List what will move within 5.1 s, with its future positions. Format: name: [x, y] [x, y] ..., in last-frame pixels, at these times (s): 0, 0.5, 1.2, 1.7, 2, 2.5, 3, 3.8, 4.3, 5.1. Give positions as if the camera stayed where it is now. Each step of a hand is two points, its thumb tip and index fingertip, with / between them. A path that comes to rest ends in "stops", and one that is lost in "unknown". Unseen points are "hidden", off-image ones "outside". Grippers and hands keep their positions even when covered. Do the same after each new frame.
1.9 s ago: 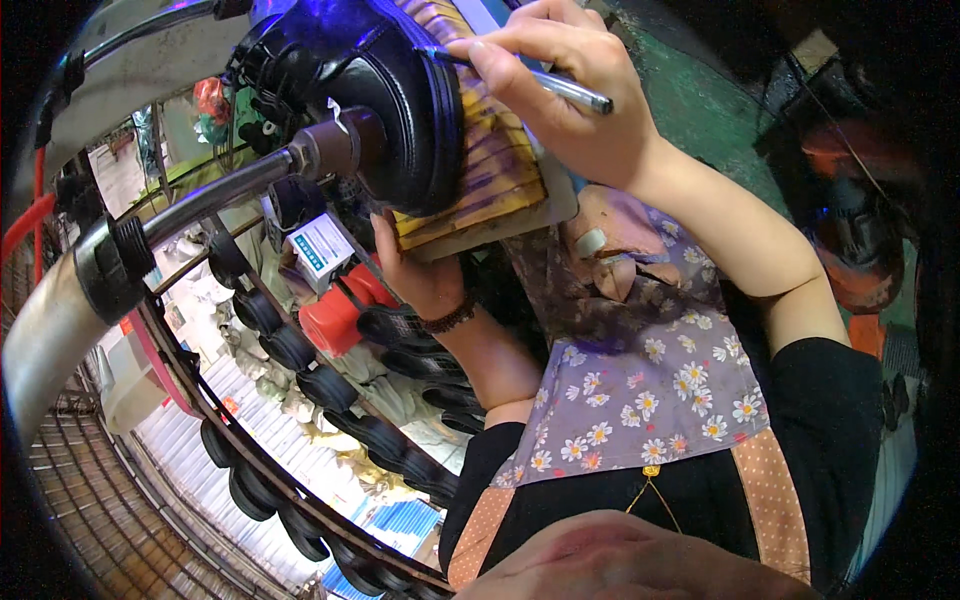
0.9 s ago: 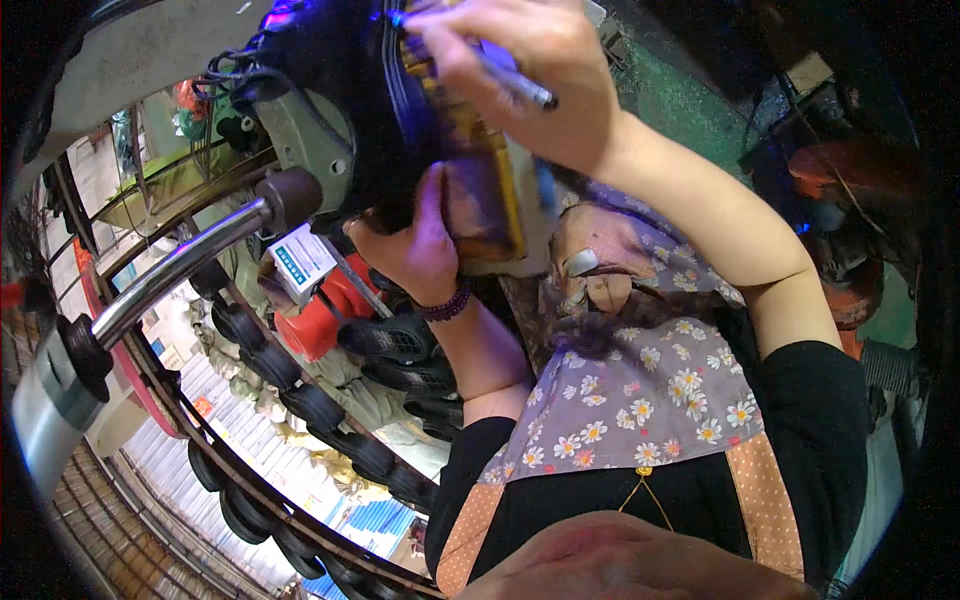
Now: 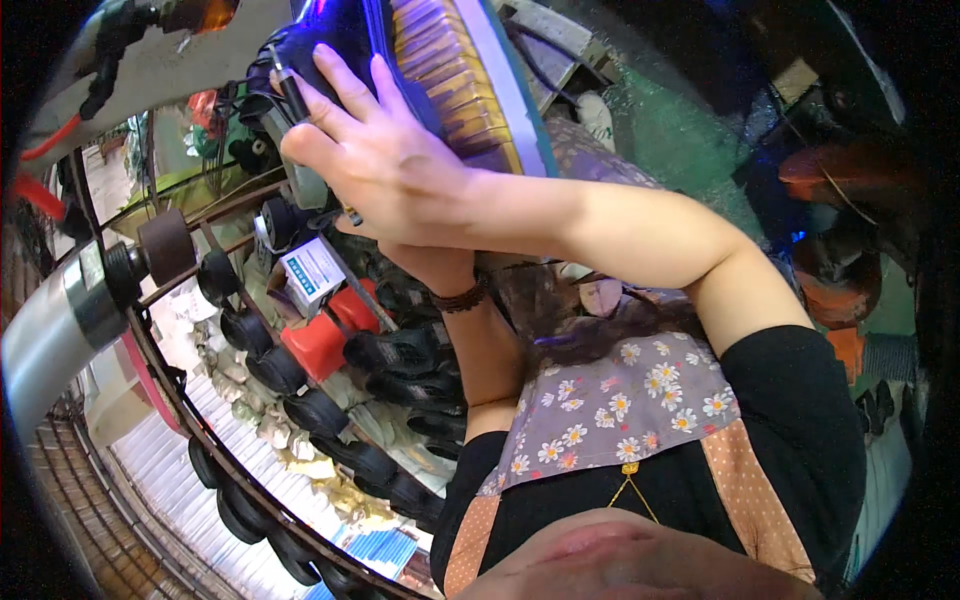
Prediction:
pen: [305, 120] outside hidden hidden hidden [586, 162] [636, 230] [531, 135] [470, 93] hidden
black lace-up shoe upper on a last: [333, 75] outside hidden hidden hidden hidden hidden hidden hidden hidden
black rubber sole: [402, 75] [332, 66] [310, 78] [332, 90] [343, 92] [343, 92] [343, 92] [367, 98] [361, 362] [461, 495]
black lace-up shoe upper on a last: hidden hidden hidden hidden hidden [470, 267] [444, 268] [581, 178] [365, 207] [387, 123]
left hand: [421, 176]/[389, 158] [400, 169]/[323, 172] [362, 180]/[287, 186] [379, 168]/[357, 178] [618, 177]/[532, 103] [396, 206]/[486, 148] [351, 260]/[446, 173] [343, 94]/[353, 85] [387, 374]/[330, 366] [464, 499]/[462, 505]

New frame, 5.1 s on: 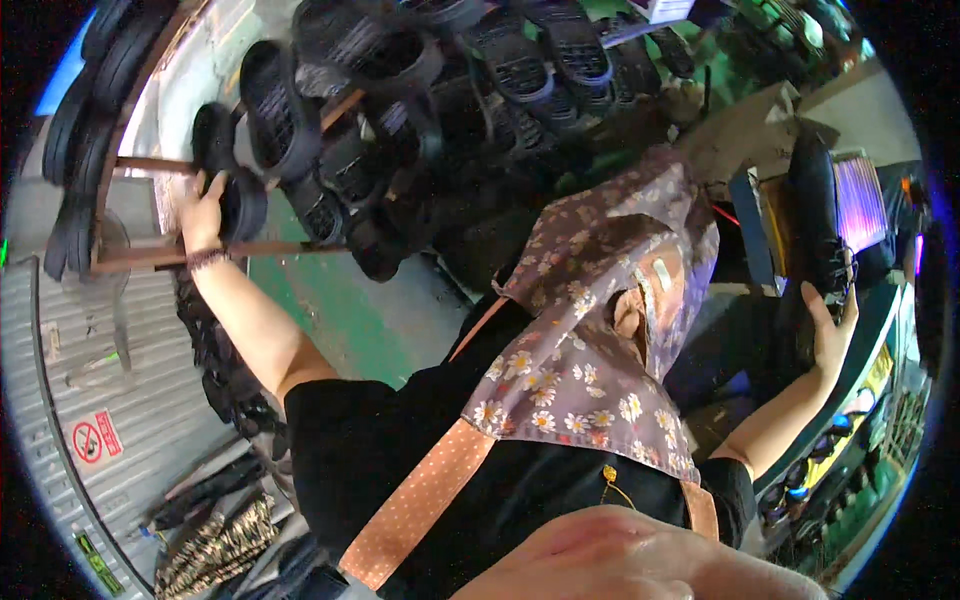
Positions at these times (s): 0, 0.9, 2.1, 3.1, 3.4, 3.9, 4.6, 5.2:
pen: hidden hidden [818, 350] [731, 385] [696, 396] [678, 380] [800, 409] hidden
black rubber sole: [225, 168] [192, 205] hidden hidden hidden hidden hidden hidden
black lace-up shoe upper on a last: [818, 217] [847, 289] [843, 293] [735, 289] [737, 300] [721, 283] [758, 389] [696, 335]
black rubber sole: hidden hidden [563, 76] [732, 163] [731, 182] [741, 184] [778, 335] [699, 282]
left hand: [219, 176]/[203, 175] [553, 188]/[542, 179] [554, 37]/[574, 47] [675, 252]/[712, 206] [677, 292]/[712, 226] [693, 277]/[717, 216] [716, 371]/[761, 304] [686, 329]/[702, 283]
right hand: [810, 288]/[834, 254] [823, 352]/[851, 328] [789, 330]/[835, 295] [637, 380]/[721, 334] [632, 371]/[726, 349] [609, 371]/[701, 340] [753, 392]/[810, 347] [714, 413]/[710, 396]

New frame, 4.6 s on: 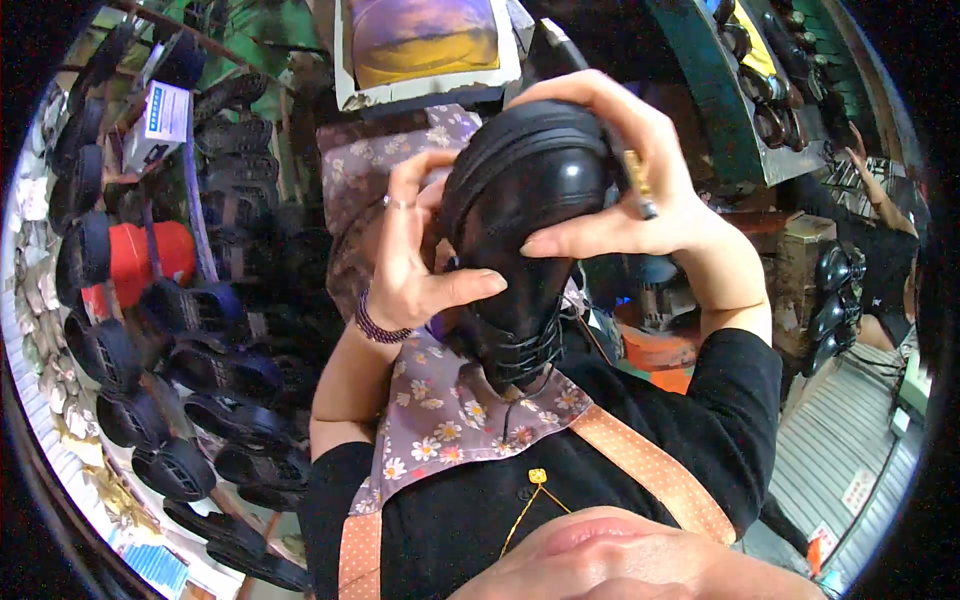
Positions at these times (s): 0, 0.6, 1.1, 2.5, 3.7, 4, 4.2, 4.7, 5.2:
pen: [622, 150] hidden hidden [531, 53] [490, 4] [538, 18] outside outside outside
black lace-up shoe upper on a last: [525, 247] [512, 197] [506, 302] outside outside outside outside outside outside
black rubber sole: [495, 142] [460, 162] [489, 256] outside [421, 6] [441, 7] outside outside [389, 7]
yellow padded swivel platform: [427, 37] [427, 37] [427, 37] [427, 37] [427, 37] [439, 22] [451, 31] [418, 43] [414, 52]
left hand: [497, 269]/[457, 144] [469, 240]/[439, 184] [444, 372]/[399, 263] [273, 65]/[296, 42] [384, 29]/outside [373, 36]/[353, 5] [337, 55]/[327, 31] [254, 66]/[285, 50] [229, 63]/[253, 66]
right hand: [540, 241]/[524, 98] [633, 182]/[613, 175] [598, 269]/[615, 225] [475, 35]/outside [428, 17]/outside outside outside outside outside

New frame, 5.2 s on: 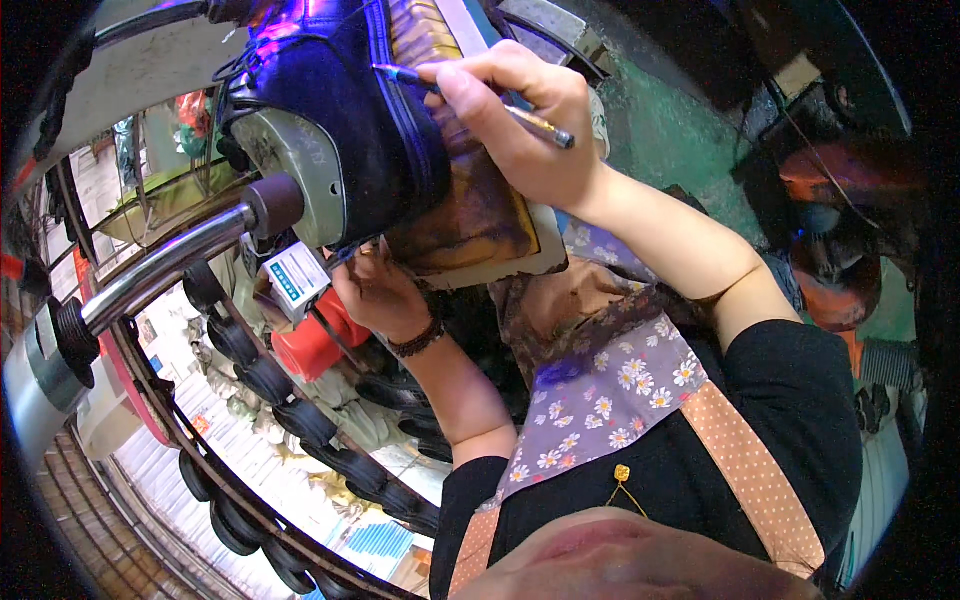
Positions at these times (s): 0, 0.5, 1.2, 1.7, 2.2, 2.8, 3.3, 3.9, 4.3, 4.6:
pen: [480, 105] [585, 106] [457, 99] [565, 84] [513, 85] [452, 93] [238, 188] [436, 24] [825, 48] hidden
black lace-up shoe upper on a last: [315, 112] [347, 98] [322, 136] [345, 111] [301, 93] [306, 148] [297, 101] [330, 44] hidden hidden
black rubber sole: [413, 112] [429, 54] [401, 152] [437, 83] [368, 93] [395, 144] [394, 100] [389, 175] [329, 78] [337, 67]
yellow padded swivel platform: [465, 172] [482, 90] [438, 182] [482, 154] [409, 111] [467, 183] [425, 68] stops
left hand: [328, 254]/[348, 244] [430, 209]/[476, 153] [356, 361]/[303, 328] [406, 272]/[429, 209] [558, 215]/[495, 105] [431, 196]/[353, 198] [443, 202]/[378, 187] [452, 142]/[357, 150] [420, 164]/[334, 187] [425, 162]/[337, 177]
right hand: [449, 85]/[438, 81] [549, 90]/[535, 75] [439, 73]/[428, 61] [527, 65]/[528, 93] outside [362, 128]/[371, 85] [287, 231]/[247, 211] [362, 53]/outside unknown

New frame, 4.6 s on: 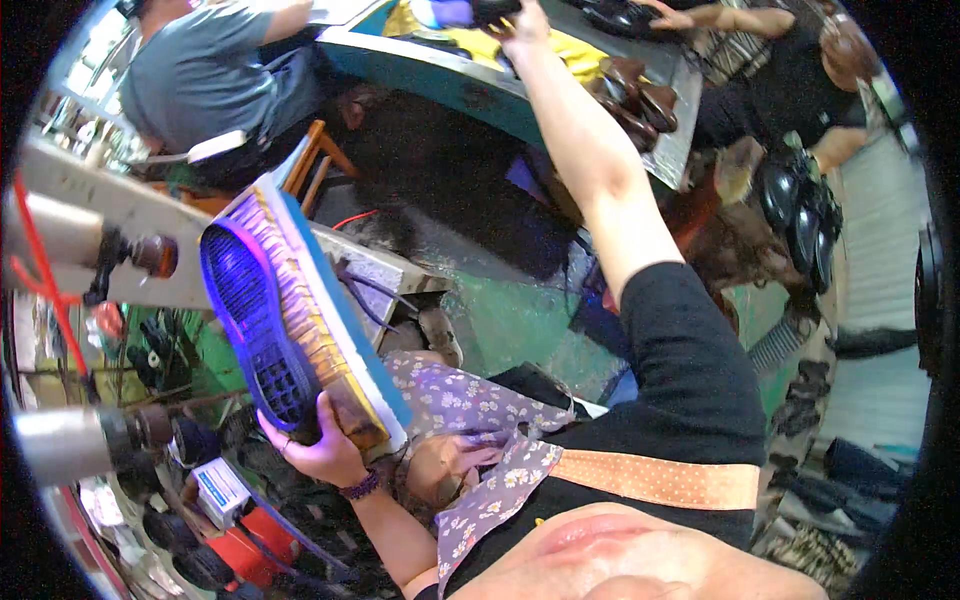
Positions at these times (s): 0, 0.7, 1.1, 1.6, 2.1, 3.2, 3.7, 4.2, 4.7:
pen: [636, 200] [763, 166] [768, 262] [463, 444] [519, 412] [470, 489] [465, 471] [448, 465] [526, 364]
black lace-up shoe upper on a last: [465, 12] [482, 43] hidden hidden hidden hidden hidden hidden hidden
black rubber sole: [258, 327] [255, 341] [268, 381] [268, 381] [268, 381] [267, 522] [293, 511] [389, 495] [435, 428]
black lace-up shoe upper on a last: [777, 195] [782, 174] [663, 345] [380, 471] [419, 409] [340, 495] [371, 483] [451, 499] [461, 473]
left hand: [321, 394]/[263, 407] [312, 389]/[248, 411] [530, 389]/[472, 361] [309, 457]/[354, 415] [267, 393]/[274, 371] [350, 555]/[270, 495] [405, 525]/[310, 502] [462, 521]/[394, 464] [389, 468]/[431, 433]
right hand: outside [756, 186]/[751, 161] [739, 271]/[731, 237] [446, 490]/[391, 413] [504, 453]/[440, 399] [453, 519]/[393, 450] [469, 513]/[426, 480] [466, 514]/[371, 448] [498, 404]/[469, 342]

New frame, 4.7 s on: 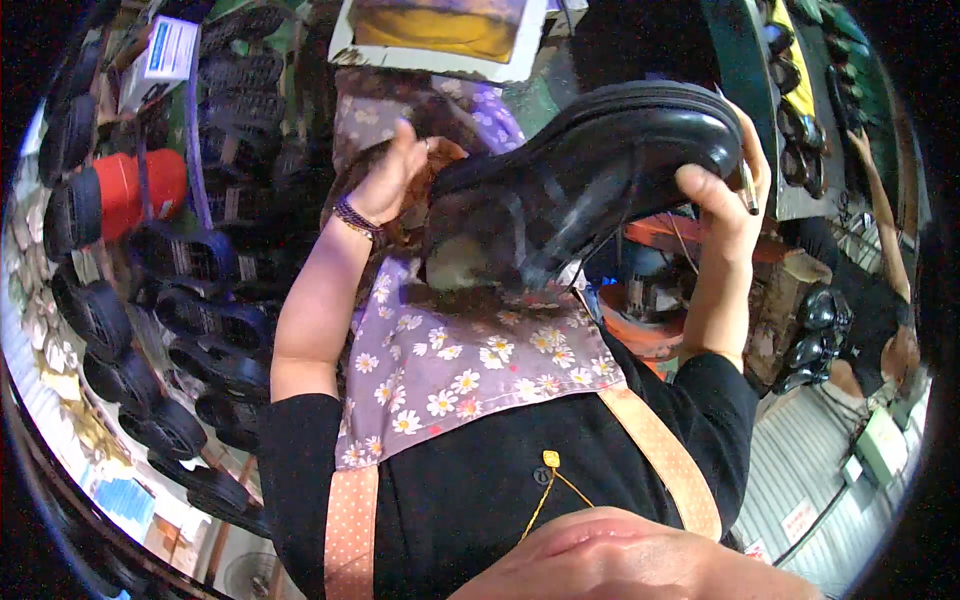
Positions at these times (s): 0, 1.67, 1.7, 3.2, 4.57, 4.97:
pen: [744, 172] hidden hidden outside [662, 11] outside
black rubber sole: [562, 123] outside outside outside outside outside
black lace-up shoe upper on a last: [562, 195] outside outside outside outside outside
yellow padded swivel platform: [435, 30] [435, 30] [435, 30] [444, 35] outside outside
left hand: [406, 131]/[466, 147] outside outside outside [491, 6]/[536, 16] [557, 23]/outside

